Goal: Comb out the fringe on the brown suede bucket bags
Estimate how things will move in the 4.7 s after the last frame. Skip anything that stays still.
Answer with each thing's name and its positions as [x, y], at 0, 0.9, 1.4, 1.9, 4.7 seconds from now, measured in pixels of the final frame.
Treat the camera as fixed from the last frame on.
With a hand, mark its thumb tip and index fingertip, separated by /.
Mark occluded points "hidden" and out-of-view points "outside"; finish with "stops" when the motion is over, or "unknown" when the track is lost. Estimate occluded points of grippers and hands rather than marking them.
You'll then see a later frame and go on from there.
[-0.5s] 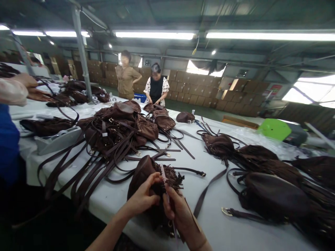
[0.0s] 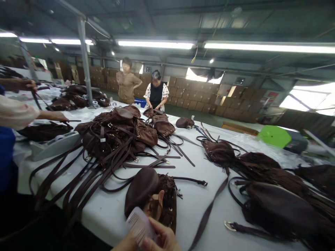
pale lilac plastic comb: [140, 226] [166, 209] [168, 217] [173, 210] [168, 230]
brown suede fringed bucket bag: [152, 197] [152, 197] [154, 194] [153, 194] [147, 192]
right hand: [146, 237]/[140, 219] [171, 210]/[170, 216] [173, 223]/[171, 229] [181, 218]/[174, 216] outside/[169, 235]

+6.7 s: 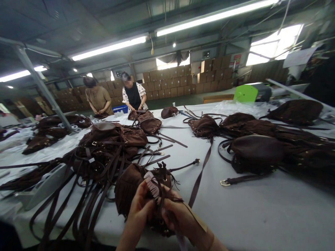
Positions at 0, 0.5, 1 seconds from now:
pale lilac plastic comb: [153, 187] [165, 197] [161, 208]
left hand: [152, 195]/[148, 180] [165, 203]/[167, 204] [168, 189]/[169, 192]
right hand: [160, 196]/[154, 183] [170, 204]/[160, 195] [170, 204]/[163, 199]

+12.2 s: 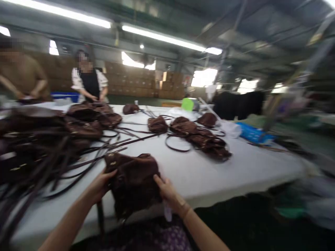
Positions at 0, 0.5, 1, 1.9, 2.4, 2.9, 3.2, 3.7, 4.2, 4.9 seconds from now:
pale lilac plastic comb: [163, 183] [151, 175] [139, 161] [99, 172] [92, 169] [94, 165] [95, 162] [103, 180] [110, 183] [117, 187]
brown suede fringed bucket bag: [133, 183] [122, 183] [109, 183] [88, 189] [82, 182] [92, 169] [97, 170] [102, 162] [106, 163] [110, 162]
right hand: [152, 174]/[149, 178] [146, 172]/[146, 179] [137, 159]/[136, 162] [101, 165]/[103, 172] [96, 164]/[98, 168] unknown

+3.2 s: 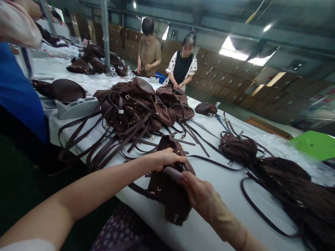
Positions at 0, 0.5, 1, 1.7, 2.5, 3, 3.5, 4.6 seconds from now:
pale lilac plastic comb: [175, 175] [175, 206] [175, 207] [175, 209] [185, 210] [215, 188] [185, 247] outside
brown suede fringed bucket bag: [172, 183] [178, 175] [175, 173] [176, 170] [190, 164] [196, 163] [203, 182] [208, 182]
left hand: [188, 158]/[184, 159] [165, 151]/[164, 146] [169, 174]/[165, 183] [170, 150]/[171, 153] [195, 136]/[191, 141] [210, 145]/[204, 149] [214, 149]/[210, 158] [228, 166]/[219, 161]
right hand: [184, 181]/[182, 185] [183, 211]/[178, 217] outside [178, 202]/[182, 207] [178, 213]/[187, 218] [225, 195]/[229, 198] [190, 250]/outside outside

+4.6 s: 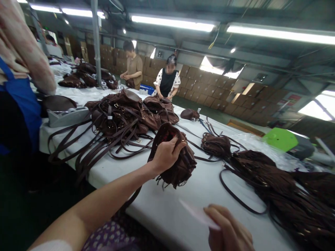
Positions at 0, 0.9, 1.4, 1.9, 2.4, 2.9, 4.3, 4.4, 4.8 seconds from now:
pale lilac plastic comb: [199, 215] [158, 215] [165, 188] [176, 188] [185, 188] [189, 204] [169, 192] [164, 205] [169, 211]
brown suede fringed bucket bag: [174, 156] [170, 181] [163, 179] [163, 175] [163, 175] [161, 179] hidden [159, 185] [161, 182]
left hand: [184, 141]/[182, 142] [172, 149]/[169, 155] [171, 194]/[174, 186] [171, 172]/[170, 174] [159, 178]/[155, 188] [170, 197]/[165, 206] unknown
right hand: [215, 217]/[207, 209] [168, 211]/[169, 225] [168, 182]/[165, 193] unknown

